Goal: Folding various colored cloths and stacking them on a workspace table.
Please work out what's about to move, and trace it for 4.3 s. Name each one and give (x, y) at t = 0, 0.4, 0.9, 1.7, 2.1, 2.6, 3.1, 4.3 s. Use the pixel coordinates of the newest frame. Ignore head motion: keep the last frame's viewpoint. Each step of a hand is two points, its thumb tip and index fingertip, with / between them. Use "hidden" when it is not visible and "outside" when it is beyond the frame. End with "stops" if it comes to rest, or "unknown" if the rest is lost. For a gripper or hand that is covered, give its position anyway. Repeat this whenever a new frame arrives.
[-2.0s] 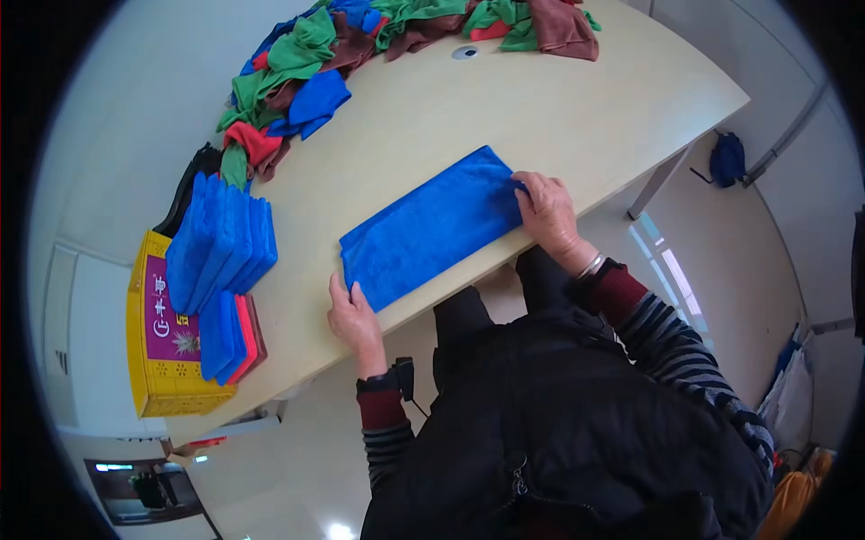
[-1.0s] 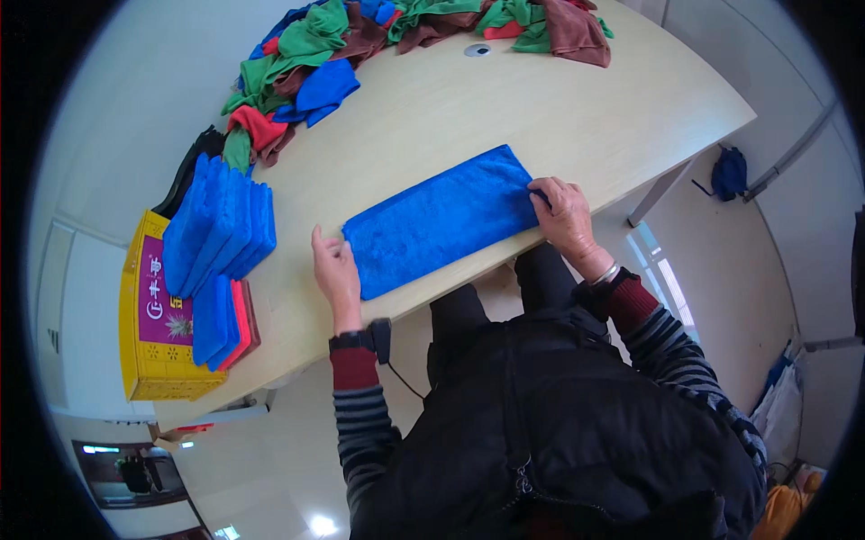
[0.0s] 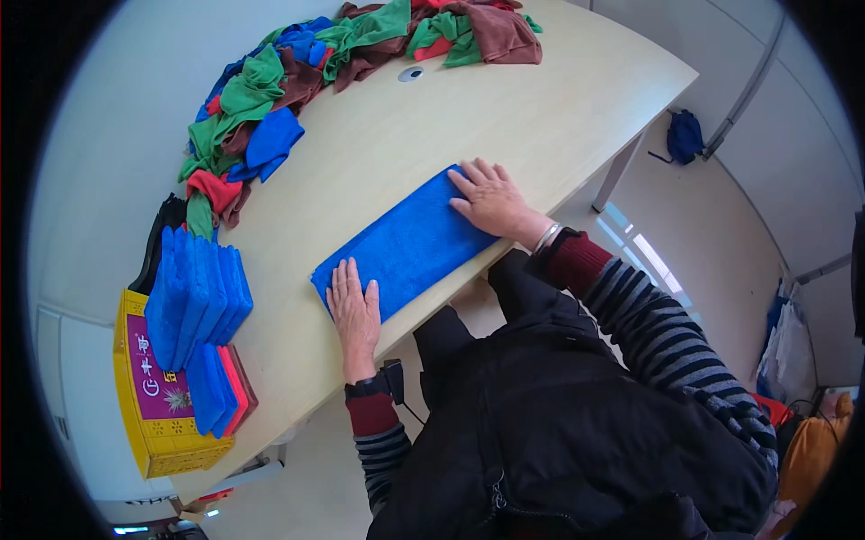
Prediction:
left hand: (371, 281)/(348, 259) (410, 269)/(391, 242) (369, 299)/(349, 277) (412, 280)/(387, 258) (338, 333)/(319, 317) (413, 311)/(393, 282) (365, 284)/(340, 264) (373, 214)/(371, 213)
right hand: (454, 203)/(455, 171) (403, 269)/(394, 238) (469, 224)/(462, 193) (458, 236)/(443, 212) (492, 208)/(483, 180) (441, 282)/(421, 249) (441, 207)/(439, 174) (422, 324)/(406, 299)

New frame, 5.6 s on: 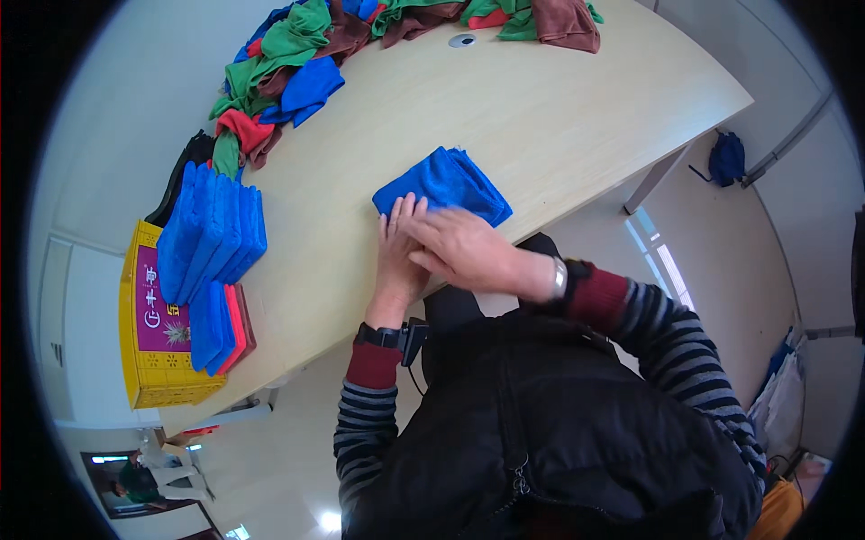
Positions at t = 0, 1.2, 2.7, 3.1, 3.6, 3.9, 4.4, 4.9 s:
blue cloth: (441, 200) (440, 211) (458, 203) (456, 209) (443, 213) (443, 212) (436, 216) (442, 212)
left hand: (439, 240)/(424, 205) (408, 234)/(391, 210) (413, 205)/(395, 205) (413, 204)/(396, 212) (449, 240)/(422, 210) (460, 269)/(441, 228) (436, 273)/(419, 236) (445, 250)/(417, 216)
right hand: (422, 267)/(412, 232) (455, 194)/(451, 164) unknown

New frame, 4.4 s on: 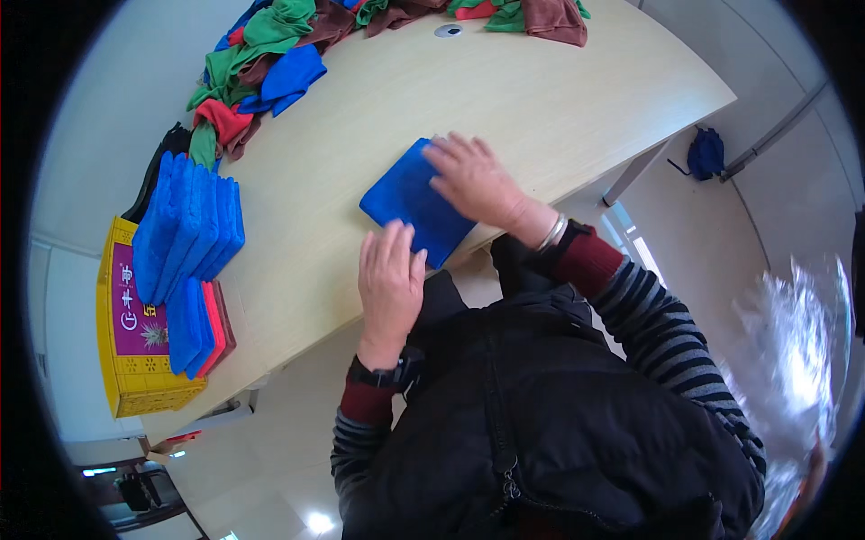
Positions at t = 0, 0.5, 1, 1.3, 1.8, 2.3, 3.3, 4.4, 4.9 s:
blue cloth: (424, 202) (432, 198) (436, 197) (432, 201) (433, 198) (435, 198) (429, 200) (156, 325) (162, 336)
left hand: (426, 261)/(409, 222) (435, 237)/(405, 202) (448, 229)/(399, 190) (450, 236)/(396, 191) (458, 278)/(421, 215) (453, 280)/(438, 224) (410, 242)/(382, 222) (136, 340)/(143, 328) (169, 354)/(168, 346)
right hand: (440, 182)/(432, 150) (463, 179)/(459, 150) (414, 190)/(407, 162) (433, 174)/(426, 148) (459, 176)/(453, 144) (411, 197)/(401, 168) (432, 179)/(431, 147) (441, 229)/(426, 201) (434, 233)/(421, 204)

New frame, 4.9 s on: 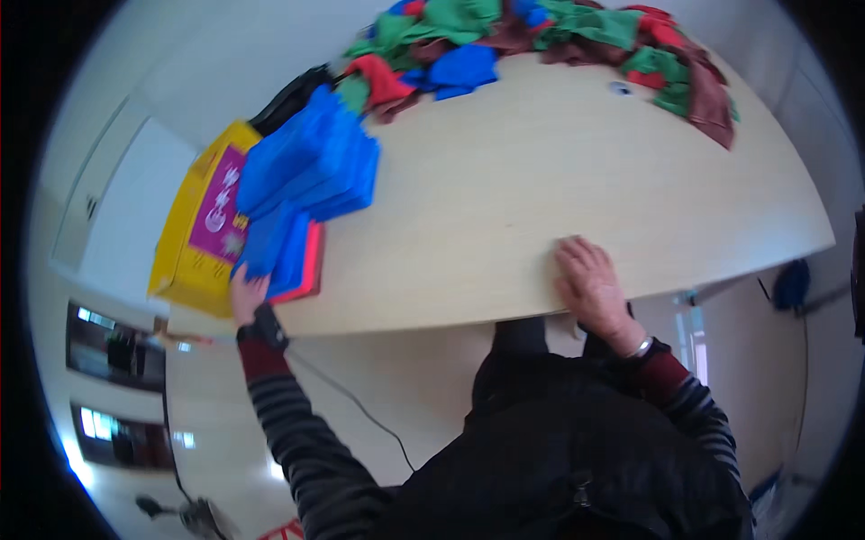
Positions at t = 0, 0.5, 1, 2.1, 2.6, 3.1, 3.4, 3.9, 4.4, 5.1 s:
blue cloth: (268, 243) (300, 237) stops
brown cloth: (710, 101) (710, 101) (710, 101) (721, 82) (597, 204) (598, 216) (594, 216) (568, 221) (568, 223) (613, 72)
left hand: (267, 261)/(267, 254) (401, 222)/(402, 223) (509, 281)/(509, 280) (511, 280)/(511, 280) (533, 264)/(523, 238) (518, 244)/(515, 237) (502, 262)/(500, 255) (450, 252)/(450, 246) (503, 162)/(496, 148) (469, 55)/(473, 40)
right hand: (576, 276)/(576, 247) (688, 212)/(688, 198) (723, 117)/(720, 124) (684, 79)/(681, 77) (556, 294)/(549, 284) (599, 257)/(606, 245) (625, 237)/(631, 231) (668, 198)/(677, 193) (649, 197)/(648, 189) (732, 103)/(727, 83)

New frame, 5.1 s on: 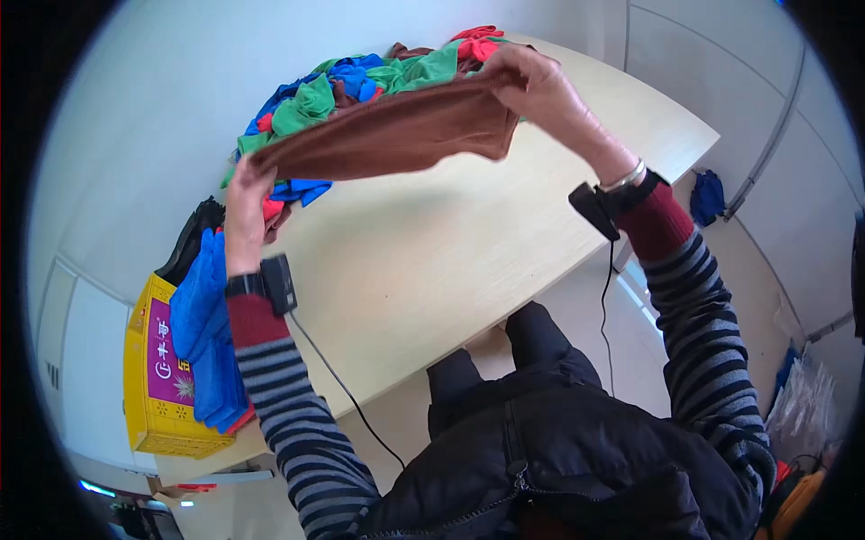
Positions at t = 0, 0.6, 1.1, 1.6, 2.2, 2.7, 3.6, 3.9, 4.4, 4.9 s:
brown cloth: (392, 131) (426, 269) (423, 271) (417, 264) (411, 264) (412, 262) (382, 270) (371, 228) (307, 271) (441, 277)
left hand: (282, 169)/(283, 153) (436, 339)/(438, 324) (482, 318)/(483, 305) (453, 293)/(449, 289) (451, 293)/(447, 290) (386, 338)/(379, 332) (202, 270)/(194, 277) (211, 276)/(206, 274) (176, 230)/(179, 232) (386, 202)/(385, 190)
right hand: (507, 95)/(496, 81) (508, 290)/(501, 285) (478, 264)/(474, 258) (466, 275)/(457, 272) (468, 290)/(457, 283) (482, 241)/(474, 234) (469, 72)/(457, 68) (445, 97)/(436, 88) (392, 210)/(389, 207) (522, 286)/(520, 287)

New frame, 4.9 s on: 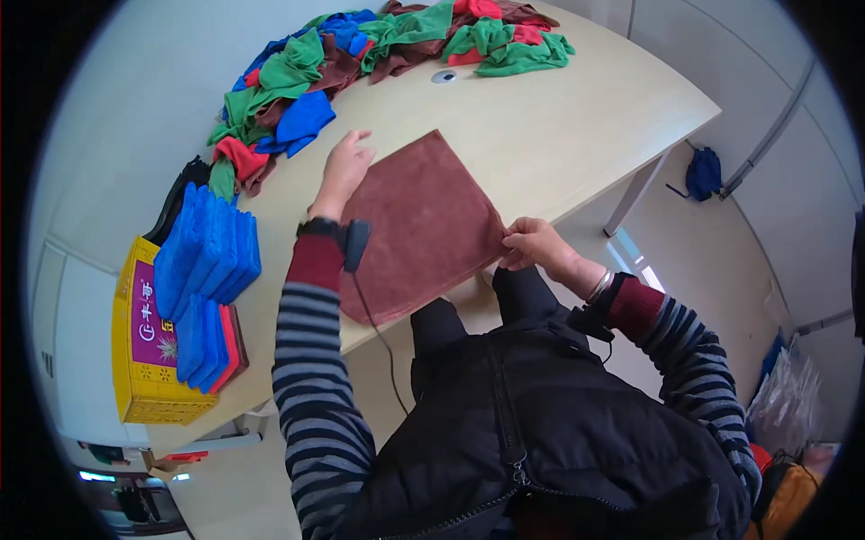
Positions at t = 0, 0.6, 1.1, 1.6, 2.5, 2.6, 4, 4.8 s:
brown cloth: (416, 227) (396, 234) (398, 238) (399, 239) (401, 239) stops
left hand: (362, 152)/(362, 140) (381, 326)/(368, 301) (341, 332)/(340, 316) (356, 335)/(352, 325) (306, 210)/(305, 208) (310, 208)/(310, 207) (317, 211)/(314, 218) (317, 210)/(314, 216)
right hand: (500, 238)/(499, 240) (503, 223)/(501, 232) (515, 224)/(511, 234) (456, 254)/(453, 248) (383, 335)/(380, 329) (384, 333)/(381, 327) (374, 297)/(372, 276) (401, 180)/(393, 160)

